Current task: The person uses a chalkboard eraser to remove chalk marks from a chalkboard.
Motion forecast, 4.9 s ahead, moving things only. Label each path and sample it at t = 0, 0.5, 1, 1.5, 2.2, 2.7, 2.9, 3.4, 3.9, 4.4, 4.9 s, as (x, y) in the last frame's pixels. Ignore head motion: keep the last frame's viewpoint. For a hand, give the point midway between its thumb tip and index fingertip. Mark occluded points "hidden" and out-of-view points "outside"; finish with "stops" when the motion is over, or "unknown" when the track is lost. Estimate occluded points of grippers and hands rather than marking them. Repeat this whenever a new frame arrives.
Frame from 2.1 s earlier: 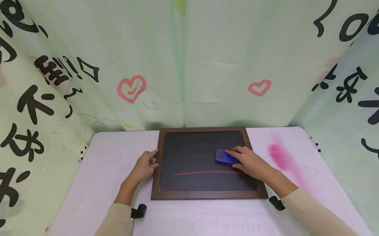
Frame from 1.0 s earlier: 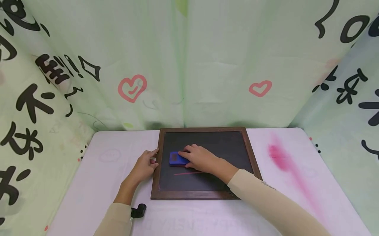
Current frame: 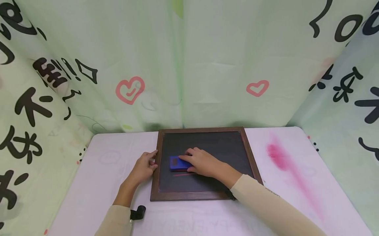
blue chalkboard eraser: (182, 163) (205, 160) (225, 159) (234, 161) (233, 166) (223, 167) (217, 167) (192, 168) (172, 175) (170, 179) (187, 179)
right hand: (188, 163) (211, 160) (230, 160) (239, 162) (238, 167) (229, 167) (222, 167) (198, 169) (179, 175) (179, 178) (193, 178)

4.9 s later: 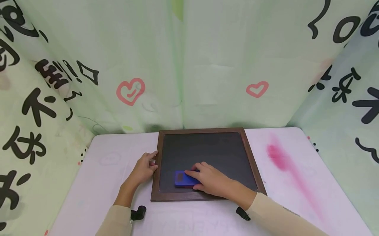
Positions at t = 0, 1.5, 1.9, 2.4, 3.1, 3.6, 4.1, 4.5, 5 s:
blue chalkboard eraser: (187, 179) (232, 170) (215, 169) (186, 171) (170, 176) (186, 175) (216, 174) (234, 173) (237, 173)
right hand: (194, 178) (238, 170) (221, 169) (192, 171) (177, 176) (193, 175) (222, 172) (240, 171) (244, 171)

